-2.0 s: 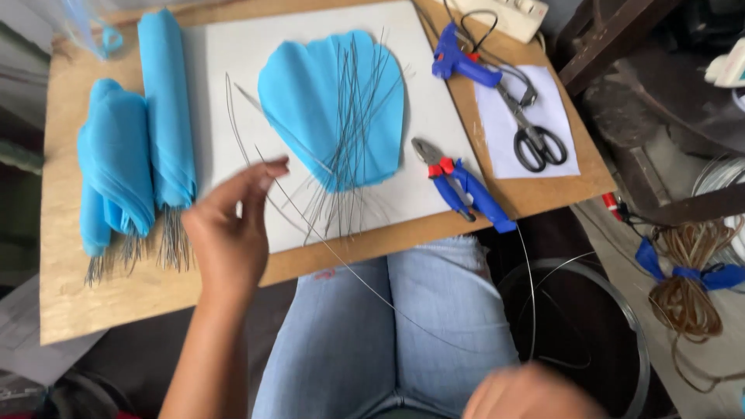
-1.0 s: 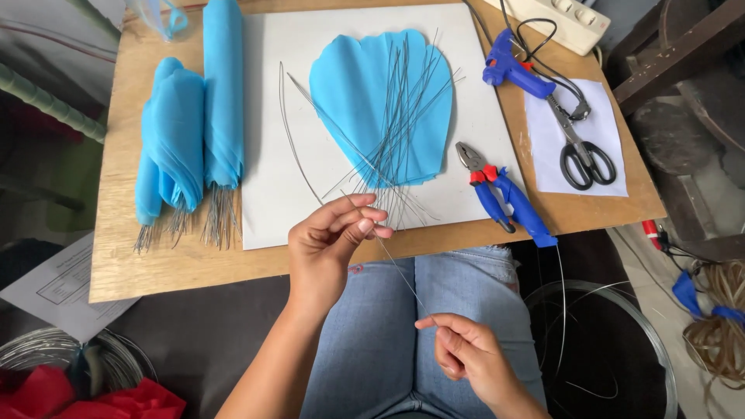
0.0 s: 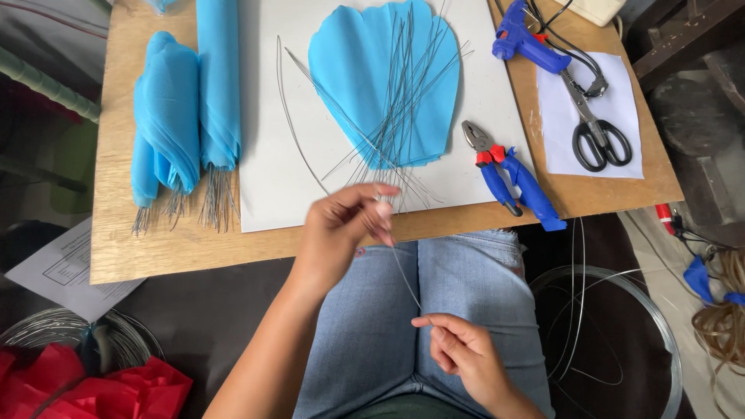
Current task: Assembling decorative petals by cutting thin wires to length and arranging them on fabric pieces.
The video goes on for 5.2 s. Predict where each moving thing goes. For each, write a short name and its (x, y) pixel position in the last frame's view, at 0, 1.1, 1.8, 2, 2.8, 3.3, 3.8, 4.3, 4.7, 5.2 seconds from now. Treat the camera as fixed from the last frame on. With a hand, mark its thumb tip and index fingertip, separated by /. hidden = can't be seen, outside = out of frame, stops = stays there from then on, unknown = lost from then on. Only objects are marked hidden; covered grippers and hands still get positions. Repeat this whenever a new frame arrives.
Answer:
long thin silver wire: (409, 286) (418, 281) (432, 289) (432, 283) (440, 301) (439, 311) (444, 306) (444, 304) (431, 295) (425, 290)
left hand: (389, 211)/(398, 192) (401, 232)/(406, 239) (425, 262)/(417, 253) (426, 264)/(417, 255) (439, 285)/(428, 277) (434, 279)/(425, 268) (443, 291)/(436, 277) (438, 283)/(428, 275) (399, 242)/(400, 231) (402, 235)/(403, 223)
right hand: (434, 331)/(414, 322) (441, 319)/(420, 302) (449, 321)/(429, 304) (450, 322)/(434, 291) (456, 319)/(433, 310) (460, 347)/(436, 326) (453, 339)/(434, 317) (455, 325)/(433, 321) (457, 331)/(434, 332) (450, 335)/(427, 331)

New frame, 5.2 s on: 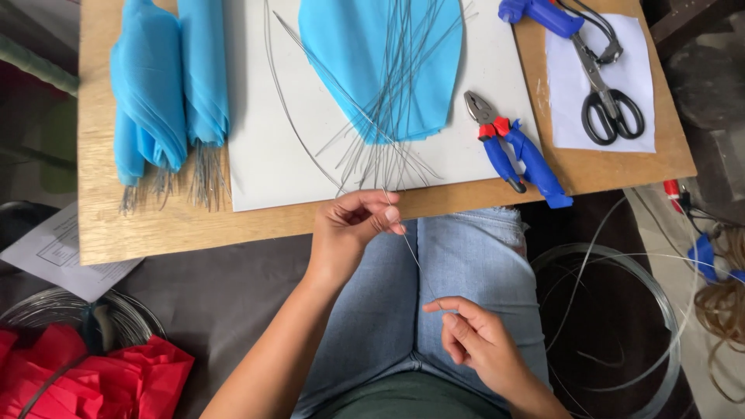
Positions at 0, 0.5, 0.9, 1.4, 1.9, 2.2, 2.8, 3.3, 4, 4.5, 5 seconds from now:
long thin silver wire: (421, 270) (490, 238) (492, 237) (492, 242) (499, 230) (471, 244) (462, 261) (482, 258) (499, 255) (511, 252) (508, 234)
short cut wire piece: hidden (334, 89) (360, 112) (312, 49) (437, 177) (436, 206) (404, 193) (248, 145) (380, 27) (369, 29) (369, 29)
short cut wire piece: hidden hidden hidden hidden (340, 78) (340, 78) (340, 78) (340, 78) (340, 78) (335, 62) (432, 109)
left hand: (397, 213)/(398, 201) (296, 100)/(305, 90) (320, 89)/(326, 94) (296, 9)/(299, 2) (448, 237)/(448, 227) (460, 249)/(458, 245) (388, 180)/(398, 173) (248, 152)/(262, 137) (420, 92)/(425, 91) (360, 100)/(365, 113) (409, 138)/(408, 142)
right hand: (447, 315)/(424, 311) (500, 277)/(479, 260) (501, 272)/(480, 259) (500, 274)/(479, 261) (504, 269)/(485, 261) (483, 280)/(468, 279) (477, 301)/(460, 301) (488, 285)/(472, 290) (509, 271)/(492, 272) (506, 276)/(490, 276) (516, 273)/(499, 273)

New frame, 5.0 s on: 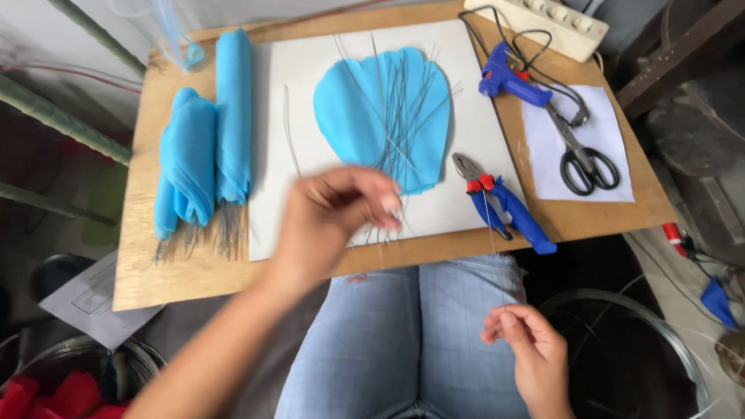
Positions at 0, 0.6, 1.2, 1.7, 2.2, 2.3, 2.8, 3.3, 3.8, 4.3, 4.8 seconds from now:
long thin silver wire: (498, 279) (457, 295) (435, 311) (435, 313) (429, 311) (429, 312) (428, 314) (428, 300) (419, 289) (415, 296) (408, 284)
short cut wire piece: (390, 186) (426, 277) (405, 265) (405, 267) (403, 268) (403, 269) (403, 270) (407, 272) (400, 265) (396, 274) (391, 263)
left hand: (393, 199)/(392, 202) (432, 274)/(434, 272) (401, 253)/(408, 246) (402, 256)/(411, 250) (400, 257)/(410, 251) (400, 256)/(410, 252) (400, 258)/(408, 256) (405, 261)/(416, 262) (399, 258)/(406, 254) (397, 265)/(405, 259) (392, 249)/(398, 243)
right hand: (507, 317)/(493, 317) (472, 332)/(459, 327) (462, 351)/(448, 348) (462, 354)/(446, 349) (456, 356)/(445, 342) (455, 356)/(446, 342) (459, 358)/(446, 346) (447, 331)/(435, 322) (431, 304)/(424, 291) (420, 311)/(418, 307) (419, 301)/(417, 304)

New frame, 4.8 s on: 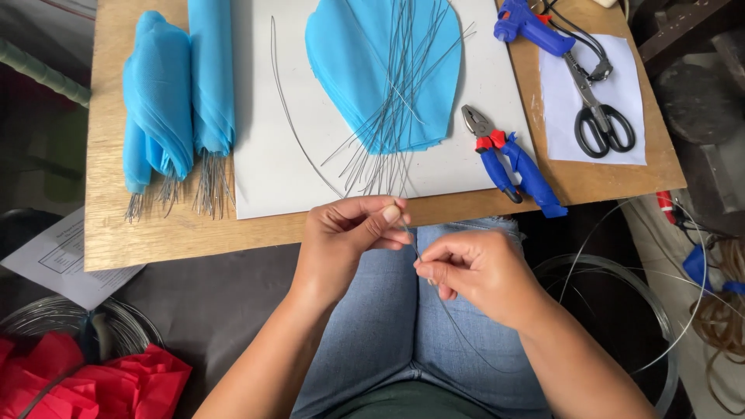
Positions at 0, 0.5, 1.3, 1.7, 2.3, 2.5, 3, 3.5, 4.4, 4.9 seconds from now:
long thin silver wire: (414, 249) (438, 259) (418, 266) (435, 272) (427, 279) (428, 281) (421, 280) (440, 311) (460, 299) (490, 299)
short cut wire piece: (406, 227) (429, 204) (389, 214) (429, 200) (363, 183) (358, 173) (332, 174) (409, 304) (313, 336) (319, 332)
left hand: (400, 211)/(405, 204) (451, 283)/(448, 284) (405, 243)/(407, 243) (429, 281)/(433, 278) (413, 265)/(417, 273) (412, 261)/(416, 266) (395, 250)/(399, 252) (429, 356)/(425, 336) (440, 306)/(450, 305) (443, 317)/(455, 321)
right hand: (424, 268)/(422, 271) (425, 222)/(421, 223) (418, 281)/(422, 284) (430, 262)/(434, 271) (438, 285)/(435, 278) (432, 294)/(435, 289) (432, 300)/(431, 295) (456, 315)/(457, 319) (470, 298)/(462, 287) (493, 193)/(514, 172)

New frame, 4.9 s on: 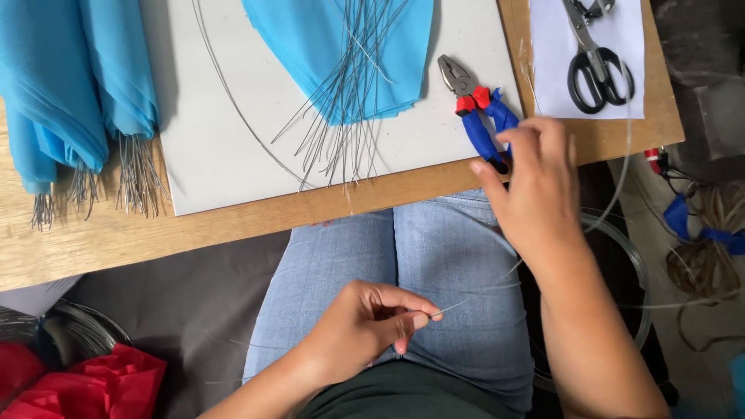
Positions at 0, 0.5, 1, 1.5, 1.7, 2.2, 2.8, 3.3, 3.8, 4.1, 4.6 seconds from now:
blue and red pliers: (483, 114) (531, 131) (493, 351) (473, 341) (475, 337) (493, 345) (496, 349) (487, 346) (484, 341) (490, 342) (487, 326)
long thin silver wire: (477, 293) (475, 287) (489, 276) (499, 290) (510, 297) (542, 306) (545, 309) (548, 302) (547, 297) (548, 296) (511, 253)
short cut wire piece: (285, 347) (273, 359) hidden hidden hidden (265, 381) (251, 381) (250, 382) (242, 385) (242, 386) hidden
left hand: (425, 317)/(439, 319) (417, 318)/(432, 320) (423, 313)/(440, 315) (430, 324)/(450, 318) (430, 336)/(458, 331) (460, 343)/(474, 343) (457, 349)/(473, 344) (453, 348)/(475, 346) (453, 350)/(472, 347) (457, 351)/(474, 349) (441, 331)/(454, 337)
right hand: (479, 166)/(504, 140) (549, 168)/(545, 149) (507, 366)/(495, 384) (484, 360)/(459, 364) (489, 359)/(462, 336) (490, 362)/(485, 371) (485, 363)/(475, 347) (459, 354)/(468, 307) (445, 343)/(439, 320) (446, 341)/(439, 331) (451, 348)/(452, 324)

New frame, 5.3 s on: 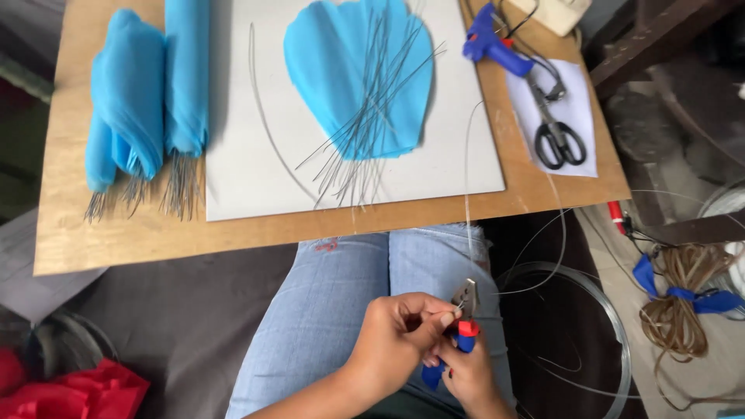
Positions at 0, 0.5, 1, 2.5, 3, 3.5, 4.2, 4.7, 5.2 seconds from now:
blue and red pliers: (461, 329) (458, 323) (452, 316) (439, 304) (462, 154) (477, 149) stops
long thin silver wire: (559, 258) (559, 258) (559, 258) hidden hidden (595, 203) (552, 248) (581, 251) (541, 301)
short cut wire piece: hidden hidden (292, 395) (296, 100) stops
left hand: (451, 315)/(458, 322) (444, 324)/(453, 328) (432, 321)/(437, 323) (515, 226)/(495, 184) (402, 259)/(408, 237) (381, 275)/(389, 258) (423, 309)/(430, 262) (478, 314)/(488, 284) (458, 334)/(467, 314)
right hand: (434, 325)/(437, 332) (430, 325)/(436, 332) (432, 314)/(437, 309) (422, 308)/(424, 292) (444, 165)/(473, 148) (593, 221)/(611, 201) (593, 271)/(572, 276) (644, 271)/(641, 252) (537, 310)/(535, 314)

